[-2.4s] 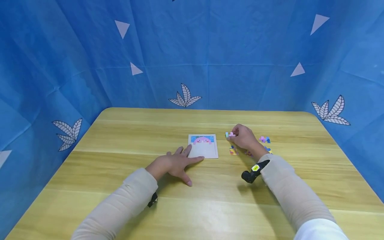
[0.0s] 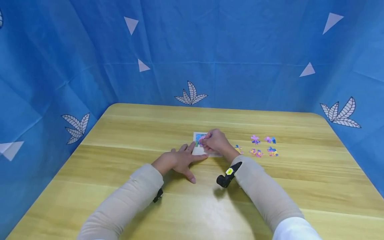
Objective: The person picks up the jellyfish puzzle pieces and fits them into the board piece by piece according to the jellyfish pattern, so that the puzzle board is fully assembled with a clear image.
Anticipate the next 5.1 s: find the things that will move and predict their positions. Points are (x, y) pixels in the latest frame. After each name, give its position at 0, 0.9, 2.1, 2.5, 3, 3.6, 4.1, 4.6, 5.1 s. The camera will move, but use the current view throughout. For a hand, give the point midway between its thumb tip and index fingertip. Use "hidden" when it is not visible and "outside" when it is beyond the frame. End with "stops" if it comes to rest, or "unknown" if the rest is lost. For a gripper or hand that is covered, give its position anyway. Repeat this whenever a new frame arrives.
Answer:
right hand: (203, 142) (203, 143) (203, 143) (203, 144) (202, 144) (213, 137) (245, 134) (256, 139) (255, 138)

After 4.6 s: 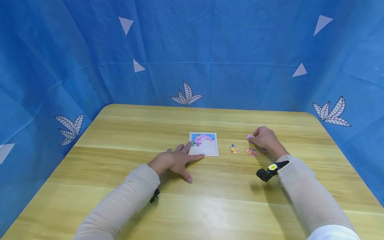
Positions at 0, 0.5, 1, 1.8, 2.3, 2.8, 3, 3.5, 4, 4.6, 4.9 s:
pink and purple puzzle piece: (250, 138) (250, 137) (249, 137) (236, 135) (226, 137) (210, 142) (205, 143) stops
right hand: (251, 139) (250, 137) (250, 134) (237, 132) (228, 134) (211, 138) (207, 140) stops

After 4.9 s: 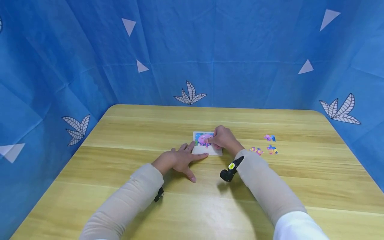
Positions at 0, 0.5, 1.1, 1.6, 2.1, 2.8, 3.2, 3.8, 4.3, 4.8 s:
pink and blue puzzle piece: (271, 137) (271, 137) (271, 137) (270, 137) (269, 137) (269, 135) (263, 135) (249, 133) (231, 137) (215, 141)
right hand: (211, 141) (211, 140) (224, 133) (259, 133) (267, 135) (266, 136) (261, 133) (250, 131) (232, 136) (217, 138)

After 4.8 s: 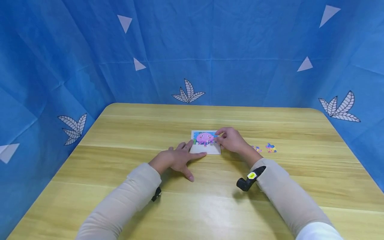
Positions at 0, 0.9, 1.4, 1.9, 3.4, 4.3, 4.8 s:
orange and yellow puzzle piece: (236, 147) (236, 147) (236, 147) (236, 147) (236, 147) (232, 143) (229, 142)
right hand: (216, 137) (214, 139) (215, 140) (215, 140) (229, 135) unknown

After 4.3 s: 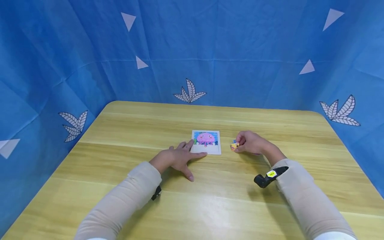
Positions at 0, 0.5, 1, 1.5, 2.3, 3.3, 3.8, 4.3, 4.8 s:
orange and yellow puzzle piece: (232, 144) (229, 142) (220, 140) (203, 144) (198, 147) stops

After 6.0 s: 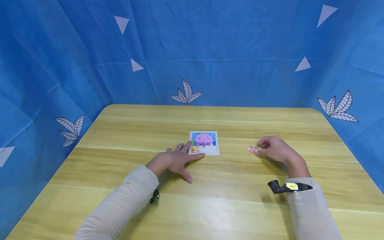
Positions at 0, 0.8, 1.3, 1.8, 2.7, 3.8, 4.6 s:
pink and yellow puzzle piece: (254, 150) (250, 148) (246, 144) (238, 143) (215, 148) (203, 149) (203, 149)
right hand: (255, 149) (253, 149) (249, 145) (241, 143) (218, 145) (206, 147) (208, 148)

